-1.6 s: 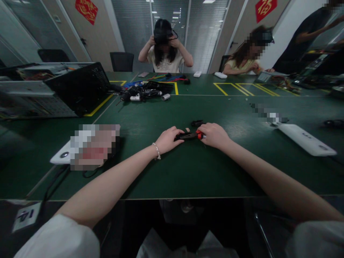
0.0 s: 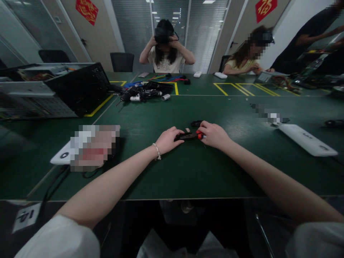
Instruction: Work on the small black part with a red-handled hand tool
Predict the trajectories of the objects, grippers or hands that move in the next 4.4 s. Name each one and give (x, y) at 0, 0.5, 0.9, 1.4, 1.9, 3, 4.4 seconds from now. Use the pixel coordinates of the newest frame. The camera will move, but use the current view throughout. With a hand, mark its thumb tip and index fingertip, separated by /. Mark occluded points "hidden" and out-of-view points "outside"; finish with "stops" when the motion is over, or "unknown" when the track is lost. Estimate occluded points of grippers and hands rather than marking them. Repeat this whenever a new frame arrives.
left hand: (182, 141)/(183, 134) (183, 141)/(184, 134) (183, 141)/(184, 134) (183, 142)/(184, 134) (183, 142)/(184, 135) (183, 141)/(183, 134) (108, 131)/(112, 121)

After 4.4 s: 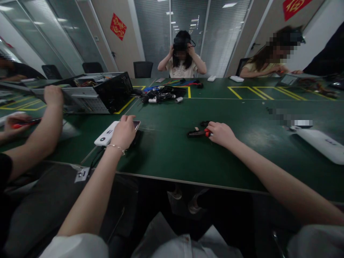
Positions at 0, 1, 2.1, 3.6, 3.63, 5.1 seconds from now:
left hand: (133, 123)/(135, 117) (194, 140)/(192, 132) stops

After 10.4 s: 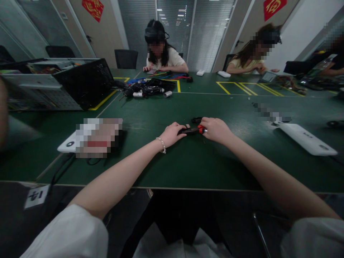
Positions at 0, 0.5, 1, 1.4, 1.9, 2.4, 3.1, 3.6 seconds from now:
left hand: (186, 135)/(187, 130) (186, 135)/(186, 129) (185, 134)/(184, 129) (184, 132)/(183, 127) (184, 131)/(182, 128) (185, 135)/(181, 129) (187, 137)/(181, 127) (188, 137)/(182, 126)

